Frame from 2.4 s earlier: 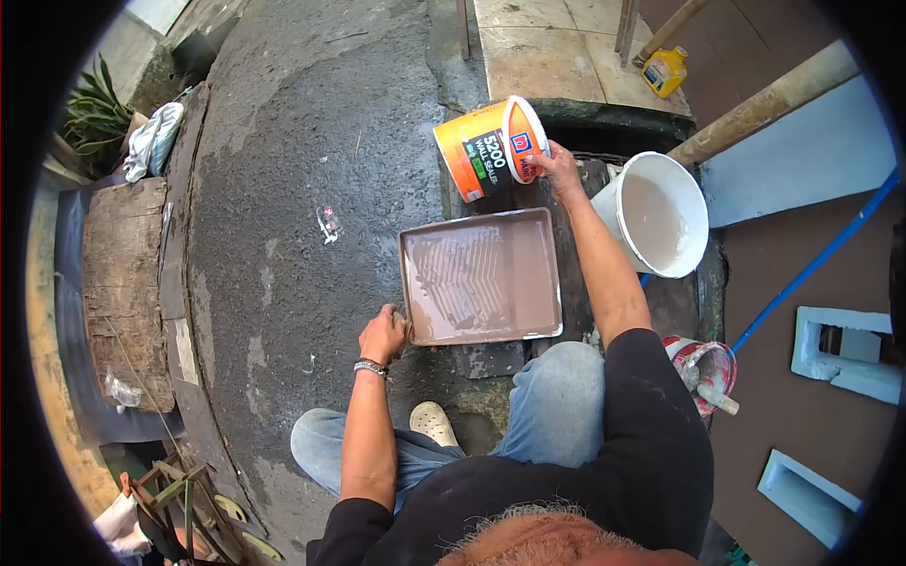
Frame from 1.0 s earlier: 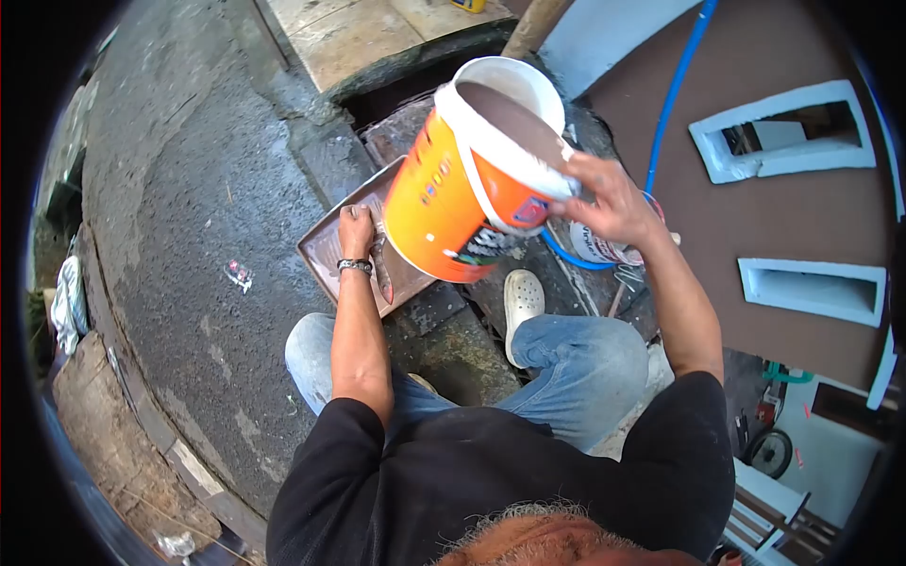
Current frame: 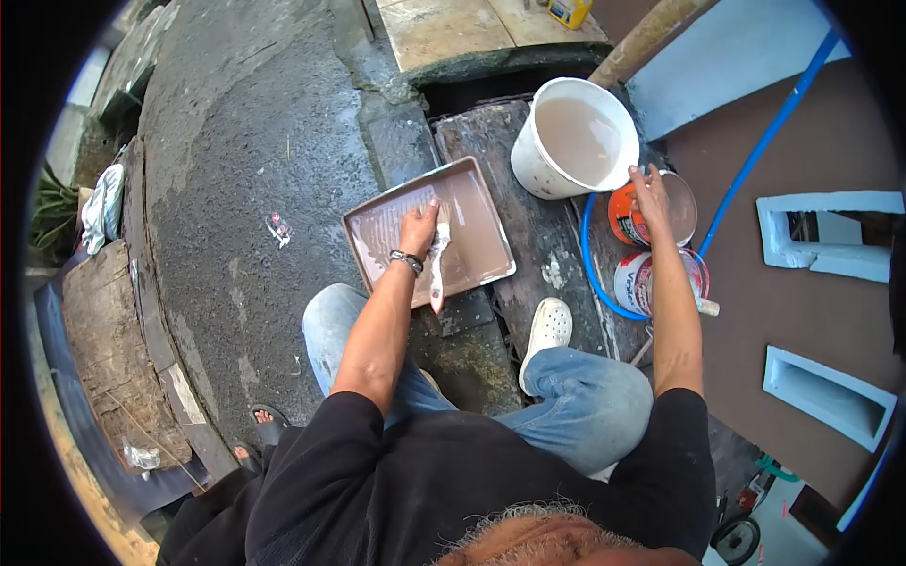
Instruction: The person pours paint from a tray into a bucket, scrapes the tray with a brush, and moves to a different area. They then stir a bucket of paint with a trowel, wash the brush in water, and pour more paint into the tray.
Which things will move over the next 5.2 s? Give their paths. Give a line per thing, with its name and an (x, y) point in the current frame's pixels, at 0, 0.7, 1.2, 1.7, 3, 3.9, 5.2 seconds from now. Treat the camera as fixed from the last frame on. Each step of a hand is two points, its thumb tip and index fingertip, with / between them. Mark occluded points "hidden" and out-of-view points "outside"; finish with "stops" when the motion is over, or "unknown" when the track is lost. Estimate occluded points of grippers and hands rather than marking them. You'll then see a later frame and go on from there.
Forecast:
white plastic bucket: (575, 139) (545, 150) (512, 153) (514, 153) (505, 168) (503, 181) (538, 199)
paintbrush with red-tipped handle: (439, 255) (457, 246) (452, 252) (467, 247) (462, 261) (469, 266) (465, 278)
left hand: (434, 204)/(432, 218) (460, 217)/(454, 210) (474, 204)/(474, 203) (481, 199)/(476, 202) (477, 201)/(473, 199) (488, 197)/(484, 189) (491, 212)/(489, 218)
right hand: (632, 172)/(645, 168) (606, 169)/(605, 149) (581, 146)/(577, 125) (581, 147)/(578, 126) (571, 165)/(569, 137) (565, 187)/(562, 155) (605, 186)/(599, 162)

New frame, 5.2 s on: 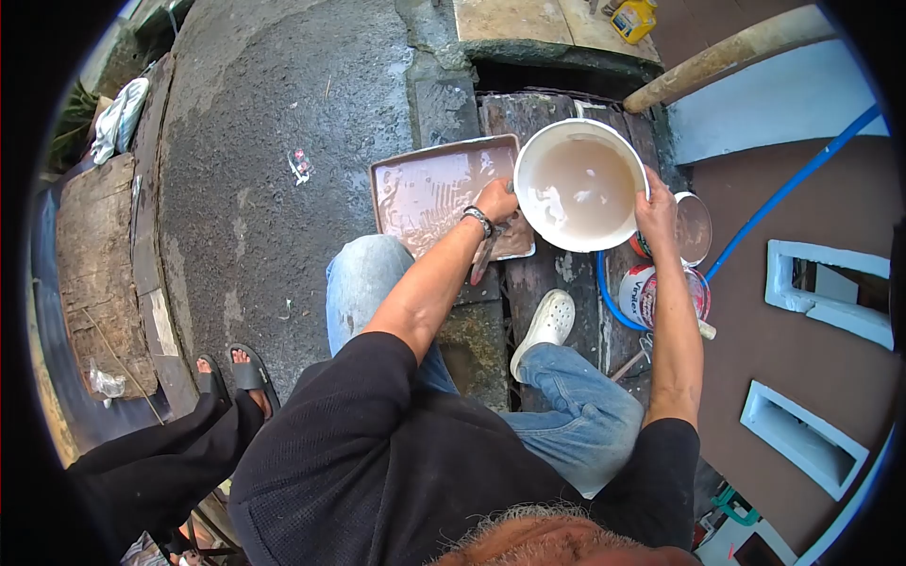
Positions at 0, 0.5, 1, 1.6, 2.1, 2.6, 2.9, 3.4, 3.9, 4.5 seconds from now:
white plastic bucket: (580, 185) (563, 179) (578, 179) (578, 177) (602, 180) (622, 176) stops
paintbrush with red-tipped handle: (486, 249) (486, 241) (489, 245) (491, 243) (513, 221) (519, 219) (555, 190) (534, 191) (533, 191) (512, 194)
left hand: (525, 190)/(521, 197) (512, 186)/(504, 185) (512, 177)/(513, 190) (516, 192)/(505, 188) (512, 173)/(510, 178) (508, 166)/(489, 171) (520, 148)/(515, 156) (521, 156)/(518, 173) (519, 148)/(513, 146) (495, 137)/(507, 139)
right hand: (643, 189)/(642, 167) (621, 173)/(619, 148) (637, 178)/(636, 153) (637, 176)/(636, 152) (659, 184)/(660, 165) (664, 185)/(684, 173) (601, 170)/(623, 130) (547, 222)/(544, 195) (536, 210)/(536, 225) (532, 209)/(531, 210)

